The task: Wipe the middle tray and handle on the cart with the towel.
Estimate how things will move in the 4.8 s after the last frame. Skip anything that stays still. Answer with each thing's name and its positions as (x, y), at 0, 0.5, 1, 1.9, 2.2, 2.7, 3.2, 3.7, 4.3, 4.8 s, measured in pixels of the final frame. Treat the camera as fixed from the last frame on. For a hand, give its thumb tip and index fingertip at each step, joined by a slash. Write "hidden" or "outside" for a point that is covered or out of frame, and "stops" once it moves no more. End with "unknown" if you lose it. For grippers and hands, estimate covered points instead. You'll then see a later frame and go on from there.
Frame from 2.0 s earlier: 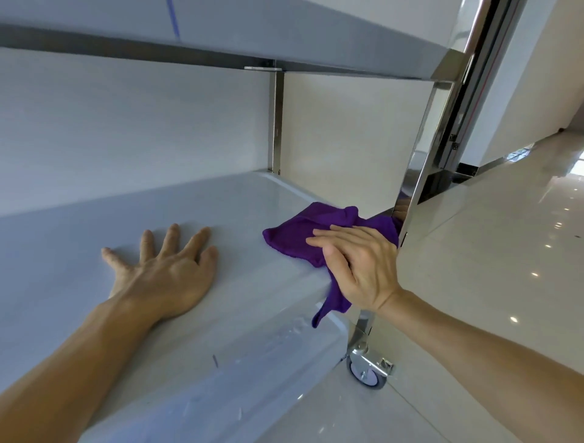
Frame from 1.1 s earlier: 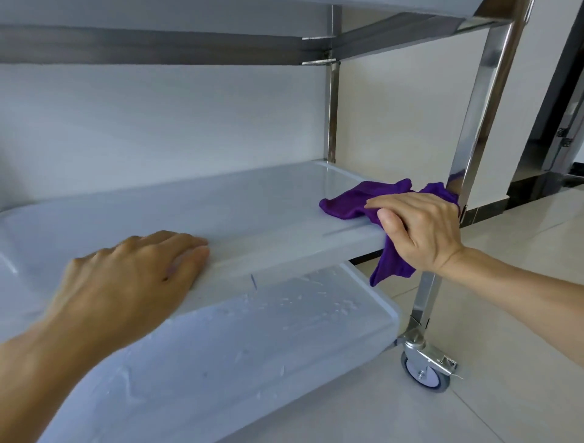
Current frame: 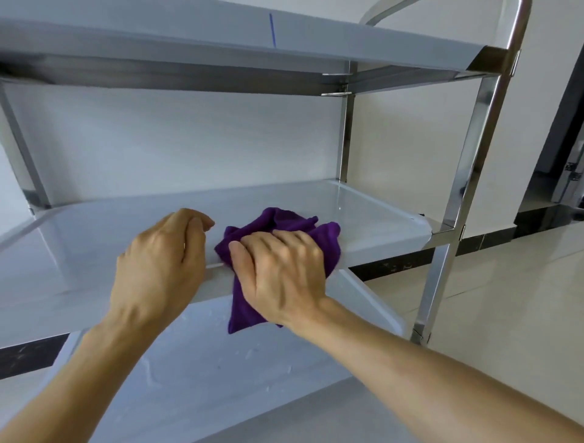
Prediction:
purple towel: (274, 247) (243, 275) (152, 267) outside outside outside outside outside outside outside
left hand: (185, 223)/(208, 226) (200, 232)/(216, 230) (209, 307)/(207, 252) (46, 350)/(45, 267) outside/(24, 295) outside outside outside outside outside
right hand: (245, 234)/(254, 260) (294, 196)/(296, 217) (313, 213)/(311, 228) (150, 249)/(159, 259) (150, 252)/(155, 263) (153, 254)/(166, 268) (148, 255)/(165, 268) (144, 254)/(159, 264) (124, 252)/(157, 243) (138, 251)/(160, 256)

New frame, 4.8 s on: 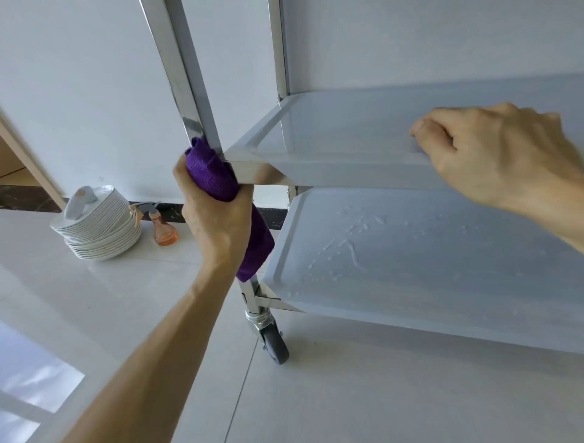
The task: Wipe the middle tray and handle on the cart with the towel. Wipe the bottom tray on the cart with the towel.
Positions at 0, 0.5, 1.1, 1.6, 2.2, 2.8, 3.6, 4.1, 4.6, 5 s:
purple towel: (228, 201) (255, 284) (295, 327) (329, 280) (328, 292) (287, 276) (334, 293) (349, 226) (303, 280) (336, 226)
left hand: (242, 181)/(199, 158) (264, 254)/(236, 246) (307, 255)/(286, 265) (306, 247)/(290, 224) (244, 228)/(237, 261) (241, 225)/(226, 227) (244, 228)/(227, 230) (236, 198)/(230, 204) (238, 199)/(231, 203) (242, 204)/(229, 201)
right hand: (426, 118)/(429, 136) (433, 120)/(432, 138) (360, 300)/(352, 272) (357, 256)/(363, 265) (309, 288)/(307, 258) (247, 312)/(257, 260) (314, 307)/(312, 271) (334, 215)/(332, 207) (277, 291)/(262, 273) (316, 218)/(314, 210)

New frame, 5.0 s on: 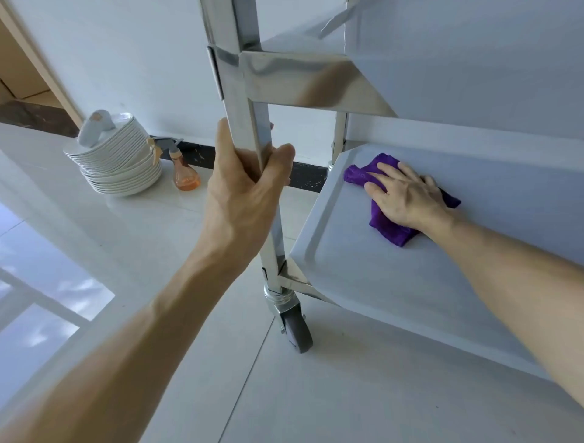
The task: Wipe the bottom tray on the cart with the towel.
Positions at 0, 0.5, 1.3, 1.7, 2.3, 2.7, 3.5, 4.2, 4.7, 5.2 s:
purple towel: (394, 198) (398, 211) (393, 173) (481, 180) (420, 206) outside outside outside (525, 317) outside
left hand: (283, 148)/(263, 139) (299, 220)/(305, 208) (381, 261)/(374, 237) (382, 257)/(375, 232) (382, 256)/(375, 231) (377, 257)/(373, 233) (376, 259)/(374, 235) (376, 260)/(374, 238) (380, 259)/(376, 238) (372, 266)/(358, 254)
right hand: (369, 184)/(367, 173) (370, 211)/(364, 187) (359, 167)/(364, 156) (473, 175)/(468, 163) (386, 203)/(381, 186) (573, 233)/(561, 218) outside (573, 421)/(549, 327) (504, 381)/(501, 293) outside

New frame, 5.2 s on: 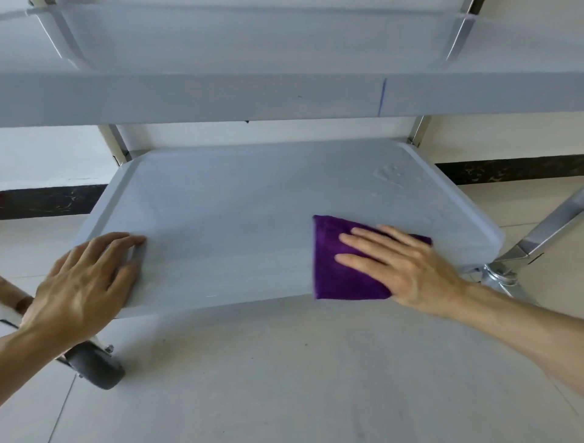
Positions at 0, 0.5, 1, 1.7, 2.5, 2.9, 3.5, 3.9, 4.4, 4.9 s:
purple towel: (360, 258) (415, 246) (410, 247) (349, 222) (310, 215) (419, 183) (273, 173) (373, 158) (444, 193) (383, 203)
left hand: (132, 269)/(139, 260) (205, 257)/(205, 227) (313, 250)/(312, 236) (290, 243)/(282, 242) (259, 248)/(261, 240) (267, 246)/(266, 230) (270, 246)/(267, 231) (268, 245)/(269, 229) (267, 246)/(267, 228) (261, 250)/(263, 236)
right hand: (380, 261)/(345, 247) (408, 285)/(393, 238) (398, 266)/(381, 242) (323, 235)/(309, 213) (283, 226)/(269, 208) (399, 175)/(391, 165) (245, 189)/(233, 180) (356, 156)/(353, 148) (436, 181)/(435, 173) (355, 202)/(349, 187)

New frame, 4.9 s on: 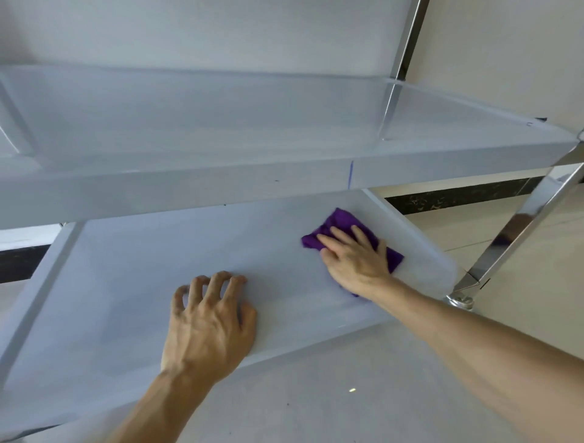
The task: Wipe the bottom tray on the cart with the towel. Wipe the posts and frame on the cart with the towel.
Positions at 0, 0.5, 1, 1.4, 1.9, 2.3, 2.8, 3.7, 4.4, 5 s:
purple towel: (351, 245) (352, 296) (448, 280) outside outside (532, 207) (555, 199) outside outside hidden
left hand: (237, 311)/(237, 294) (239, 312)/(238, 291) (245, 312)/(236, 297) (505, 261)/(511, 249) (508, 171)/(519, 129) (506, 156)/(508, 131) (498, 160)/(509, 131) (472, 162)/(513, 138) (517, 207)/(557, 163) unknown
right hand: (325, 247)/(317, 231) (338, 326)/(324, 290) (442, 309)/(433, 269) outside (577, 171)/outside (510, 205)/(550, 180) (531, 185)/(567, 159) outside outside unknown

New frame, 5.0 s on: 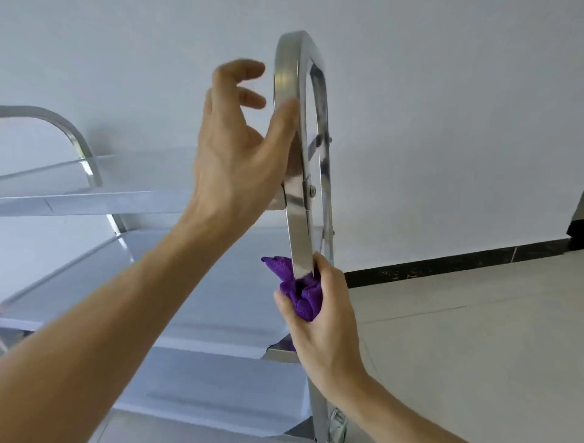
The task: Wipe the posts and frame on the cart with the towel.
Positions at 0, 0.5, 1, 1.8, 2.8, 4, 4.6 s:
purple towel: (299, 290) (118, 436) outside outside outside (122, 428) (131, 416)
left hand: (288, 98)/(263, 68) outside unknown
right hand: (281, 291)/(302, 260) outside/(123, 363) unknown

